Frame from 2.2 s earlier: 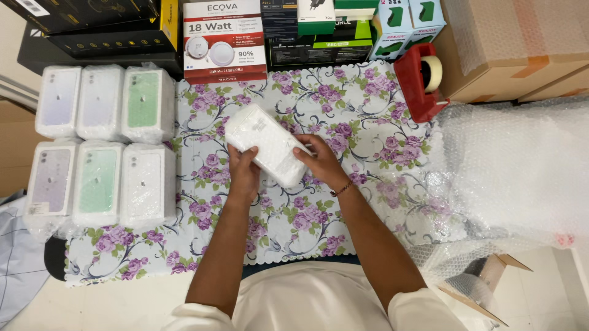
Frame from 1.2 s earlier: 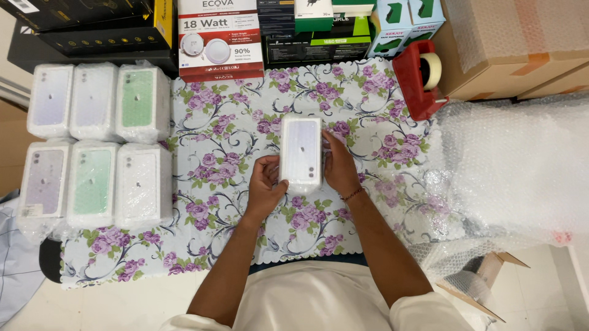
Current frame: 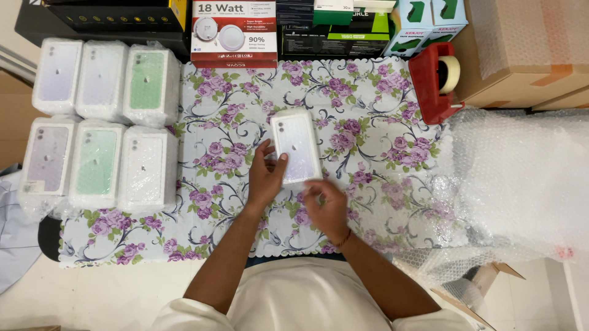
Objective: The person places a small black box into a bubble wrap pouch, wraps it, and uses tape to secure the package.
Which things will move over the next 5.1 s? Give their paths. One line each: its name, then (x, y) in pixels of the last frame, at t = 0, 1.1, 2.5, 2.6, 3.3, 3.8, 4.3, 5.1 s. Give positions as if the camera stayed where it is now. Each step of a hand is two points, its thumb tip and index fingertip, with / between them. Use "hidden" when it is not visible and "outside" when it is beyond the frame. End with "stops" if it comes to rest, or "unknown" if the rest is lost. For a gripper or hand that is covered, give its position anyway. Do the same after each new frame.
bubble-wrapped lavender iPhone box: (295, 148) (279, 136) (40, 47) (42, 48) (36, 61) stops
left hand: (287, 156)/(268, 141) (290, 167)/(255, 128) (54, 65)/(14, 46) (54, 65)/(13, 46) (236, 93)/(225, 71) (299, 161)/(296, 139) (306, 166)/(306, 145) (304, 163)/(296, 147)
right hand: (304, 191)/(302, 183) (310, 174)/(303, 161) (302, 176)/(303, 181) (303, 176)/(303, 181) (293, 174)/(295, 174) (301, 170)/(309, 149) (397, 162)/(400, 154) (525, 166)/(535, 164)

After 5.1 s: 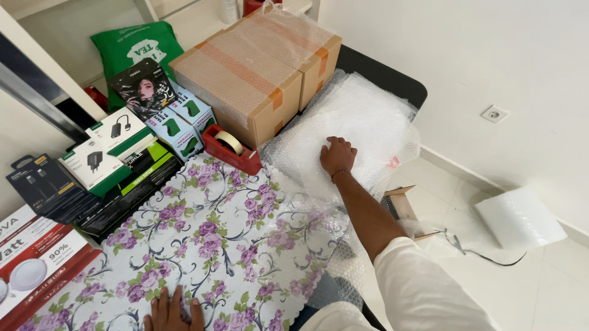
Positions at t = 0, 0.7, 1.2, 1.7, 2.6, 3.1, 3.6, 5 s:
clear bubble wrap sheet: (345, 143) (322, 157) (228, 204) (170, 326) (172, 283) (173, 275) (171, 274) (169, 279)
small black box with woman's face illustration: (144, 89) (144, 89) (144, 89) (144, 89) (144, 89) (144, 89) (144, 89) (128, 122)
right hand: (324, 147)/(328, 140) (319, 145)/(318, 143) (212, 254)/(207, 253) (182, 309)/(175, 295) (214, 245)/(211, 224) (222, 233)/(217, 213) (221, 223)/(218, 210) (147, 132)/(136, 96)

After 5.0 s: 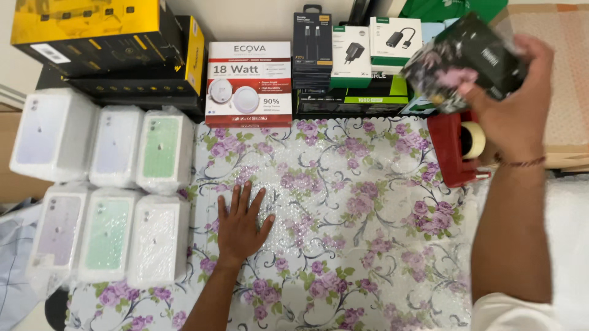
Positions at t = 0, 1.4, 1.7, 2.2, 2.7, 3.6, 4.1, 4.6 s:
clear bubble wrap sheet: (322, 207) (303, 209) (301, 211) (305, 232) (330, 232) (328, 230) (322, 225) (308, 234)
small black box with woman's face illustration: (465, 66) (306, 208) (307, 203) (307, 218) (307, 224) (313, 218) (302, 234) (301, 247)
left hand: (272, 216)/(263, 189) (238, 235)/(226, 222) (234, 241)/(226, 231) (267, 289)/(258, 269) (288, 268)/(284, 243) (266, 234)/(292, 213) (280, 260)/(285, 246) (280, 300)/(263, 271)
right hand: (459, 88)/(508, 45) (302, 216)/(336, 191) (312, 218)/(336, 203) (343, 209)/(347, 191) (399, 254)/(417, 238) (396, 244)/(410, 214) (392, 217)/(403, 188) (336, 268)/(335, 244)

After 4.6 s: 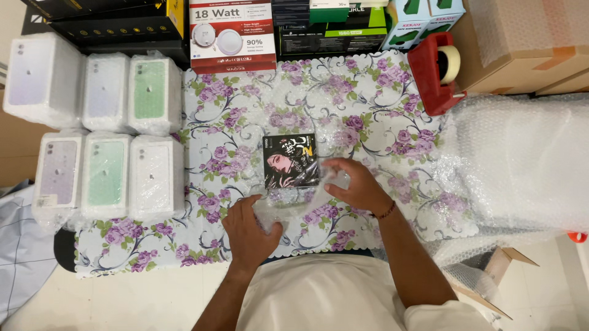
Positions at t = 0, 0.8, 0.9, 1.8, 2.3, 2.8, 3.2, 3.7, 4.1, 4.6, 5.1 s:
clear bubble wrap sheet: (299, 161) (298, 169) (297, 171) (295, 153) (297, 153) (298, 155) (307, 187) (306, 183) (303, 171) (300, 158) (300, 155)
small black box with woman's face illustration: (291, 161) (291, 161) (291, 161) (291, 161) (292, 155) (294, 159) (306, 198) (303, 190) (302, 179) (299, 165) (304, 166)
left hand: (276, 222)/(259, 196) (235, 223)/(250, 216) (234, 212)/(245, 205) (249, 165)/(244, 157) (296, 187)/(298, 163) (288, 192)/(295, 162) (304, 236)/(310, 200) (300, 218)/(302, 181) (297, 207)/(300, 161) (294, 183)/(294, 154) (296, 186)/(296, 157)
right hand: (326, 188)/(324, 167) (355, 220)/(354, 213) (352, 200)/(352, 195) (350, 150)/(352, 136) (297, 187)/(300, 158) (307, 189)/(302, 165) (319, 237)/(313, 204) (319, 211)/(303, 190) (314, 195)/(306, 154) (303, 181)/(304, 150) (294, 129)/(291, 109)

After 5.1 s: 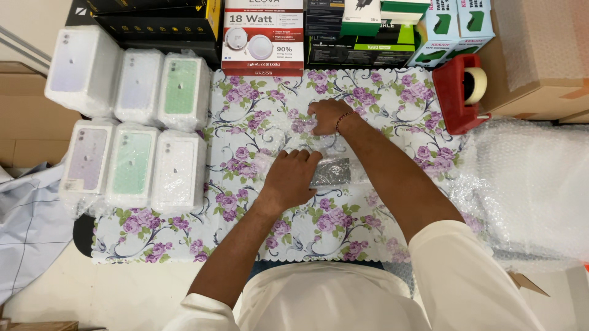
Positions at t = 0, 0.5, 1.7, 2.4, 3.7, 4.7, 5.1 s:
clear bubble wrap sheet: (318, 161) (313, 145) (323, 149) (336, 142) (328, 174) stops
small black box with woman's face illustration: (324, 171) (325, 158) (321, 149) (323, 140) (331, 170) stops
left hand: (312, 190)/(315, 162) (312, 165)/(319, 146) (293, 179)/(291, 176) (332, 162)/(336, 154) (354, 179)/(345, 147) stops
right hand: (312, 135)/(311, 115) (317, 123)/(319, 121) (327, 173)/(325, 169) (345, 163)/(340, 161) (482, 106)/(477, 112) (485, 109)/(481, 118) (481, 111)/(473, 121)

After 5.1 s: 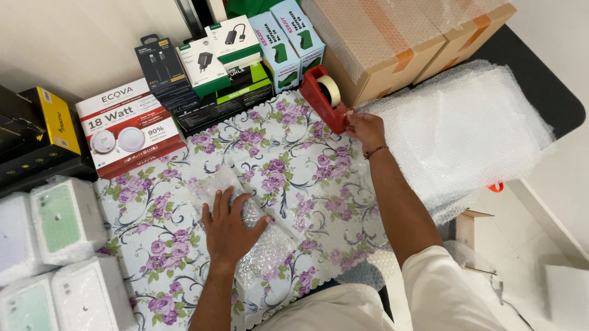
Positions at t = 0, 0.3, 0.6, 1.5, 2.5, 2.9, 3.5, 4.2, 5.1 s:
clear bubble wrap sheet: (244, 225) (244, 224) (243, 223) (240, 225) (241, 226) (240, 227) (239, 226) (237, 225) (237, 236)
small black box with woman's face illustration: (244, 222) (243, 220) (243, 220) (239, 220) (240, 222) (240, 221) (240, 221) (232, 226) (234, 232)
piece of clear tape: hidden (349, 113) (350, 112) (340, 139) (257, 206) (258, 207) (259, 205) hidden hidden
left hand: (268, 219)/(248, 194) (269, 219)/(248, 195) (269, 218)/(249, 195) (266, 222)/(247, 196) (266, 220)/(248, 196) (266, 221)/(247, 196) (266, 221)/(248, 196) (205, 255)/(217, 237) (211, 267)/(197, 251)
right hand: (346, 109)/(348, 117) (350, 113)/(348, 116) (350, 112)/(348, 116) (328, 134)/(328, 135) (253, 207)/(257, 203) (255, 207)/(260, 206) (258, 204)/(260, 200) (288, 220)/(267, 211) (273, 243)/(274, 215)

